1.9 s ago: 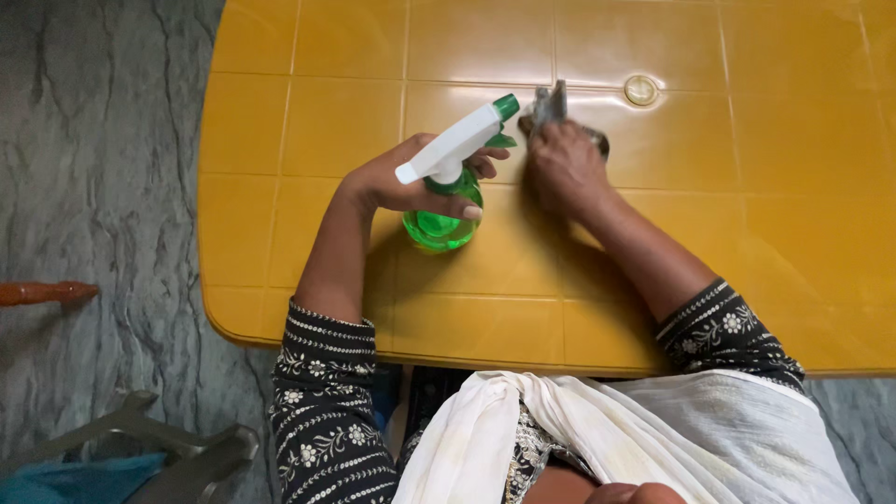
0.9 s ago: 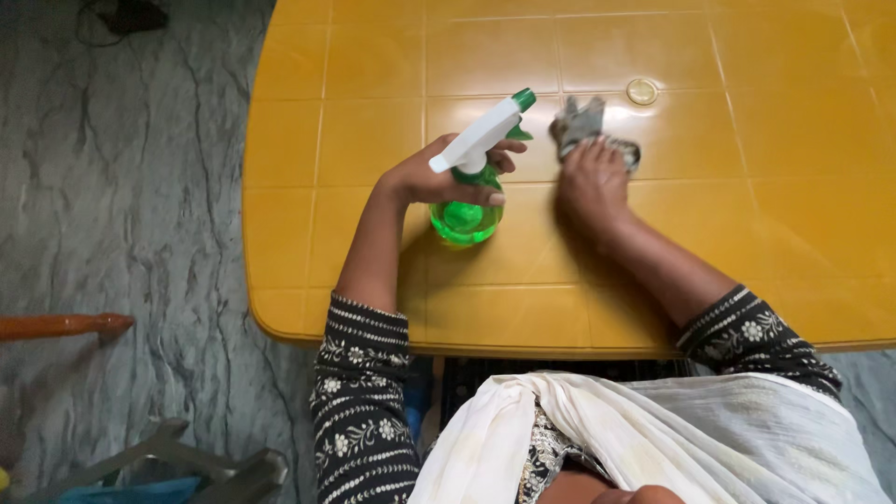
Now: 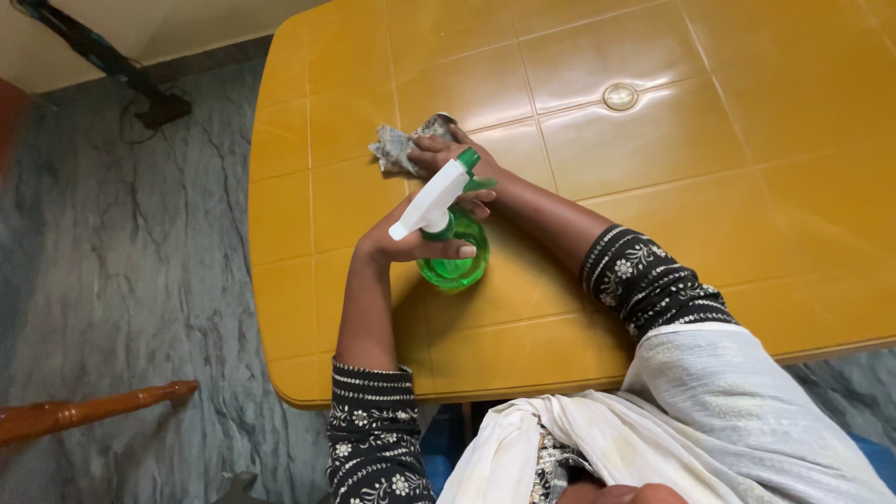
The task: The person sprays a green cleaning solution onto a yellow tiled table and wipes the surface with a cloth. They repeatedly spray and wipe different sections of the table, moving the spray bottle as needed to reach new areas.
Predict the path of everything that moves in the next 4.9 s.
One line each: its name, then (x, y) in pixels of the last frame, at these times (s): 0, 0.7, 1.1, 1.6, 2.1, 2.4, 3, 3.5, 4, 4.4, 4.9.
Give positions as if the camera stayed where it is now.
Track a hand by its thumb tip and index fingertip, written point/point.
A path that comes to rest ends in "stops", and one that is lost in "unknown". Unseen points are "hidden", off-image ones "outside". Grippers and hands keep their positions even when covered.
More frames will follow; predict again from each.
green spray bottle with white nozzle: (447, 238) (446, 243) (447, 245) (452, 237) (456, 234) (481, 240) (491, 247) (502, 239) (530, 236) stops
gray wiping cloth: (412, 147) (558, 97) (576, 196) (495, 109) (611, 51) (673, 75) (618, 208) (617, 111) (787, 115) (593, 193) (655, 109)
left hand: (469, 257)/(487, 191) (471, 255)/(485, 196) (472, 257)/(488, 198) (477, 255)/(491, 191) (481, 251)/(492, 192) (505, 253)/(516, 184) (514, 256)/(521, 188) (519, 254)/(526, 179) (547, 252)/(561, 194) (548, 253)/(557, 196) (538, 250)/(544, 193)
right hand: (428, 181)/(415, 157) (542, 124)/(551, 101) (573, 233)/(578, 199) (493, 144)/(495, 115) (593, 71)/(604, 53) (646, 97)/(666, 75) (593, 243)/(612, 208) (603, 138)/(611, 108) (739, 117)/(782, 101) (564, 236)/(592, 197) (639, 152)/(647, 125)

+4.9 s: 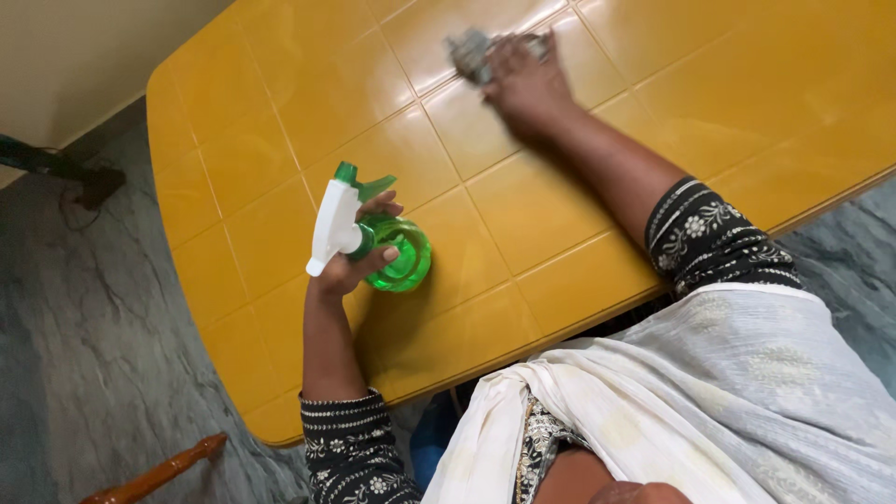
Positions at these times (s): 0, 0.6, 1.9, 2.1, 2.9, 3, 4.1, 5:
green spray bottle with white nozzle: (378, 248) (389, 224) (322, 293) (322, 293) (322, 293) (322, 293) (322, 293) (334, 251)
gray wiping cloth: (490, 55) (567, 23) (460, 108) (465, 109) (470, 104) (472, 100) (574, 37) (440, 149)
left hand: (397, 253)/(386, 195) (381, 217)/(370, 190) (582, 195)/(559, 193) (599, 197)/(570, 186) (622, 183)/(572, 183) (628, 194)/(570, 190) (222, 209)/(246, 171) (380, 242)/(360, 168)
right hand: (491, 104)/(493, 73) (531, 59)/(558, 26) (458, 155)/(460, 125) (467, 152)/(465, 122) (469, 149)/(462, 113) (471, 146)/(462, 111) (525, 57)/(576, 27) (438, 190)/(417, 153)

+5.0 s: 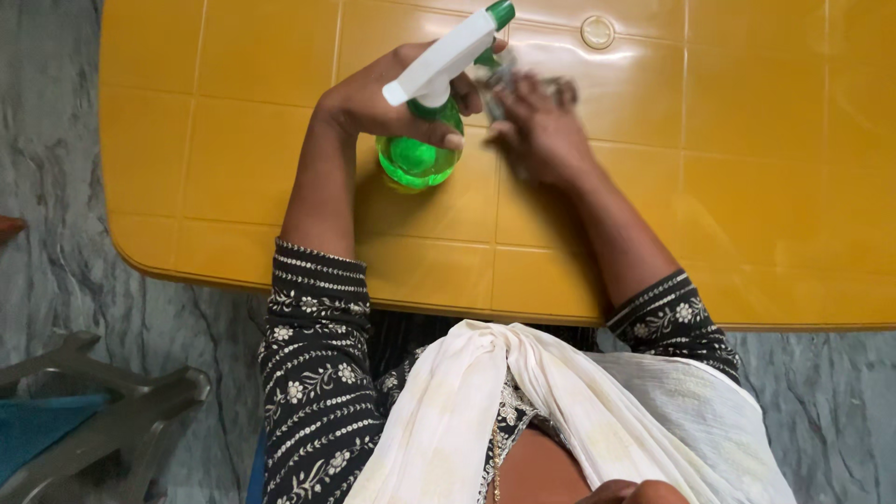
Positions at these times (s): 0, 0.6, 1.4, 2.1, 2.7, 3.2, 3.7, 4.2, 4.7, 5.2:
green spray bottle with white nozzle: (424, 126) (426, 119) (419, 125) (393, 132) (398, 130) (407, 122) (414, 120) (427, 119) (421, 124) (419, 129)
gray wiping cloth: (521, 101) (706, 102) (607, 71) (608, 140) (505, 115) (695, 104) (537, 91) (577, 80) (648, 102) (532, 95)
right hand: (492, 137)/(494, 87) (675, 73)/(711, 78) (570, 72)/(591, 38) (564, 153)/(616, 133) (484, 127)/(486, 89) (695, 83)/(701, 91) (512, 125)/(507, 99) (551, 90)/(558, 64) (648, 78)/(646, 72) (510, 126)/(498, 102)

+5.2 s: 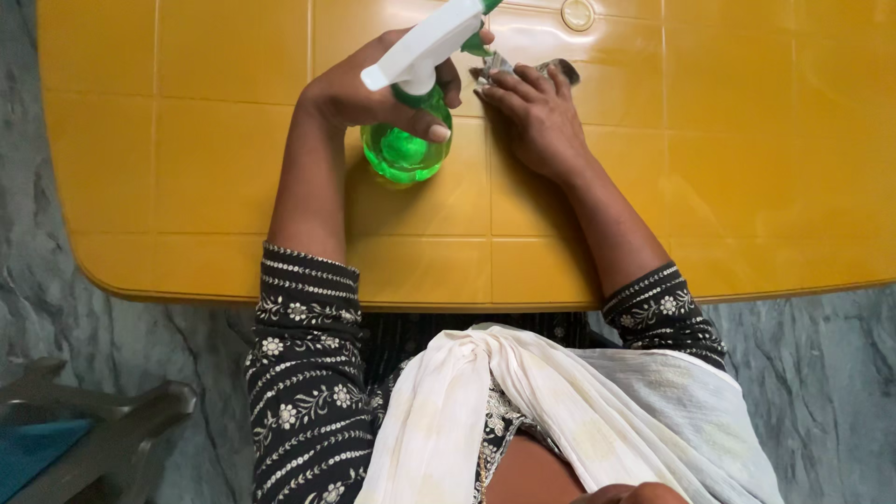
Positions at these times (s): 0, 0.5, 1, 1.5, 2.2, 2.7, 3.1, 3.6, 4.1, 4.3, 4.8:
green spray bottle with white nozzle: (409, 116) (419, 116) (418, 116) (416, 118) (427, 114) (426, 112) (429, 108) (416, 109) (420, 107) (417, 109) (410, 110)
gray wiping cloth: (518, 80) (634, 64) (657, 78) (502, 84) (692, 78) (532, 69) (649, 58) (596, 59) (673, 81) (695, 87) (528, 63)
right hand: (497, 112)/(483, 88) (618, 70)/(601, 47) (635, 74)/(627, 61) (471, 130)/(464, 88) (680, 63)/(678, 50) (514, 99)/(507, 79) (632, 65)/(622, 54) (578, 68)/(573, 56) (651, 62)/(645, 63) (679, 58)/(675, 56) (506, 92)/(489, 67)

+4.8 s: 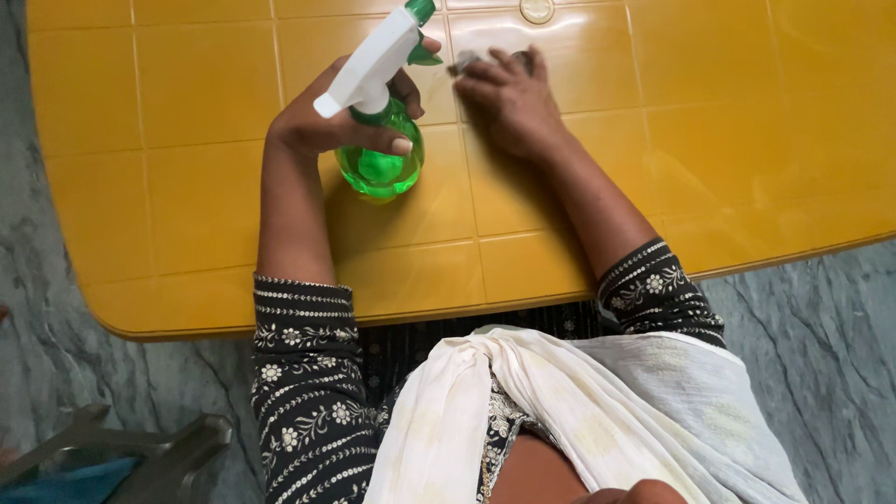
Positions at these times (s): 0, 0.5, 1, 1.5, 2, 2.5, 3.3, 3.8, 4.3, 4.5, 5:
gray wiping cloth: (493, 70) (648, 52) (481, 103) (647, 51) (526, 107) (639, 62) (467, 109) (640, 62) (467, 95) (523, 61) (624, 72)
left hand: (406, 155)/(433, 48) (405, 154)/(432, 49) (408, 157)/(437, 60) (406, 155)/(433, 49) (406, 159)/(436, 49) (406, 159)/(433, 53) (405, 158)/(433, 71) (410, 157)/(437, 59) (410, 154)/(437, 57) (406, 155)/(432, 68) (403, 153)/(427, 50)
right hand: (476, 101)/(455, 80) (634, 49)/(627, 40) (442, 142)/(426, 102) (617, 40)/(624, 22) (470, 125)/(469, 100) (604, 47)/(610, 36) (434, 156)/(423, 112) (596, 45)/(620, 24) (432, 141)/(427, 94) (473, 89)/(483, 44) (557, 58)/(611, 24)

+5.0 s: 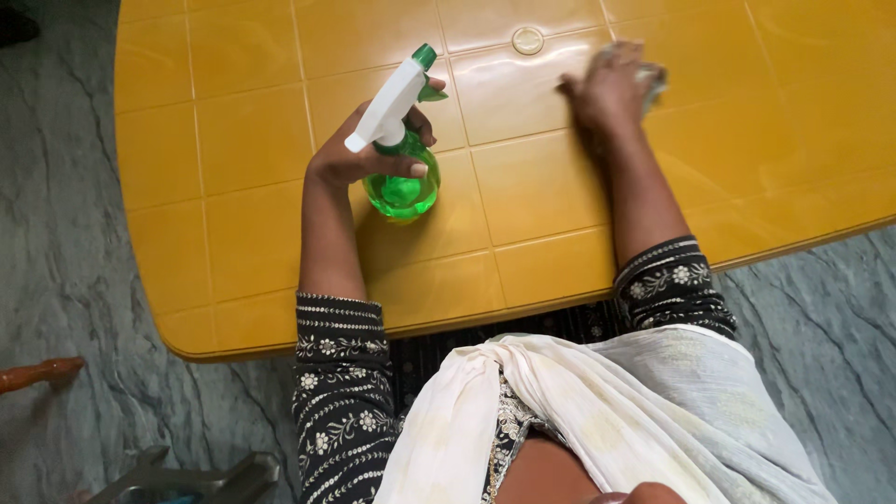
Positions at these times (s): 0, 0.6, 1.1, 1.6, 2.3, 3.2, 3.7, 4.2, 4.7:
green spray bottle with white nozzle: (398, 161) (401, 156) (402, 164) (399, 167) (415, 159) (363, 237) (367, 232) (383, 247) (383, 223)
gray wiping cloth: (627, 84) (605, 96) (599, 109) (511, 132) (590, 92) (469, 231) (424, 125) (431, 115) (495, 216)
left hand: (423, 178)/(437, 89) (422, 177)/(438, 86) (421, 179)/(438, 91) (416, 192)/(440, 99) (451, 151)/(436, 118) (409, 220)/(341, 163) (414, 242)/(354, 171) (419, 252)/(364, 189) (415, 221)/(353, 170)
right hand: (561, 79)/(610, 42) (565, 81)/(602, 51) (539, 89)/(585, 49) (475, 147)/(475, 102) (543, 83)/(574, 52) (442, 285)/(430, 219) (392, 153)/(389, 106) (394, 141)/(399, 97) (474, 261)/(465, 203)

